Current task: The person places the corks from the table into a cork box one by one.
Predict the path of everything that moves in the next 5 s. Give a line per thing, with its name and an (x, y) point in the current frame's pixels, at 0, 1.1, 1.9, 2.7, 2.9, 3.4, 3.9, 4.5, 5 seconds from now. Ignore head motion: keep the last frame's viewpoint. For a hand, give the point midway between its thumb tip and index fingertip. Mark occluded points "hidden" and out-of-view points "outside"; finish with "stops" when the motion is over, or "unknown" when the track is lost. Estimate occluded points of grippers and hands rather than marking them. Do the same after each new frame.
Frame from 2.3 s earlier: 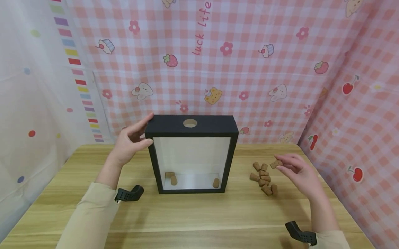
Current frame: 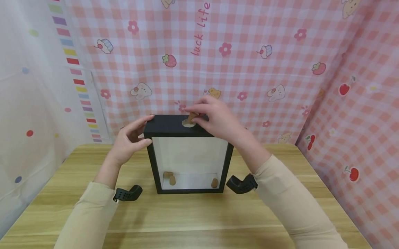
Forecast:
brown cork: (191, 118) (179, 181) stops
right hand: (188, 117) (190, 117) (239, 133) (269, 154) (273, 160) (272, 177) (269, 184) stops

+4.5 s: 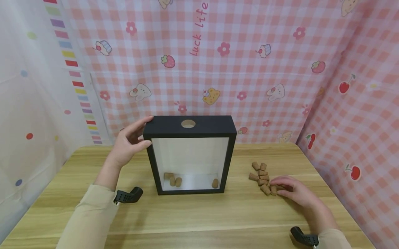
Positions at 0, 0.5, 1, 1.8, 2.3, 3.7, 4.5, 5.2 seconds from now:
brown cork: (273, 190) (274, 190) (275, 190) (274, 176) (266, 161) (231, 116) (192, 117) (214, 176)
right hand: (269, 185) (269, 185) (271, 185) (271, 172) (264, 158) (233, 116) (192, 116) (189, 114)

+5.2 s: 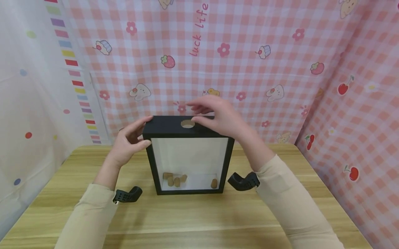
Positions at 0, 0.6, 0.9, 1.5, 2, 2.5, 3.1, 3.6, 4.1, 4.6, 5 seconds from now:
brown cork: (262, 192) (262, 192) (262, 192) (262, 192) (262, 192) (262, 192) (262, 192) (262, 192) (262, 191) (263, 188) (264, 172)
right hand: (189, 114) (218, 121) (236, 129) (259, 145) (260, 165) (259, 178) (258, 185) (257, 187) (257, 188) (259, 182) (260, 169)

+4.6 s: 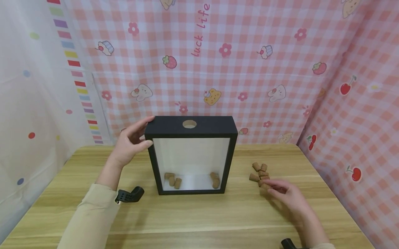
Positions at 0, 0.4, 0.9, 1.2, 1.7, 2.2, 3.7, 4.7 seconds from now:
brown cork: (265, 188) (266, 172) (264, 145) (260, 131) (240, 118) (207, 119) (167, 171) (167, 171)
right hand: (261, 182) (262, 169) (262, 143) (258, 130) (240, 119) (208, 119) (203, 116) (253, 140)

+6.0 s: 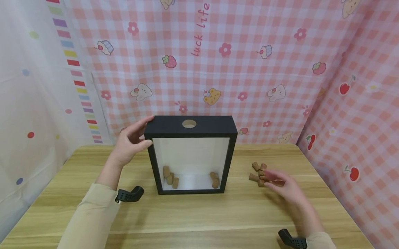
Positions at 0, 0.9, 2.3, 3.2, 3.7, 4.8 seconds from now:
brown cork: (262, 183) (263, 183) (266, 172) (261, 131) (245, 116) (197, 117)
right hand: (261, 175) (259, 180) (263, 171) (259, 132) (245, 117) (196, 117)

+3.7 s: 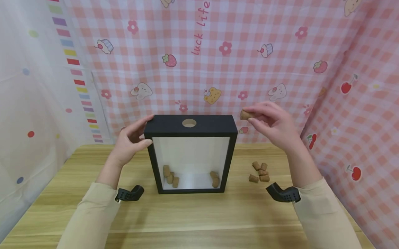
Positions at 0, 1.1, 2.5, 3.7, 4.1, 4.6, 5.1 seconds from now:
brown cork: (246, 115) (197, 116) (208, 178) stops
right hand: (245, 117) (196, 117) (235, 120) (258, 160) (262, 167) (263, 173) (262, 176)

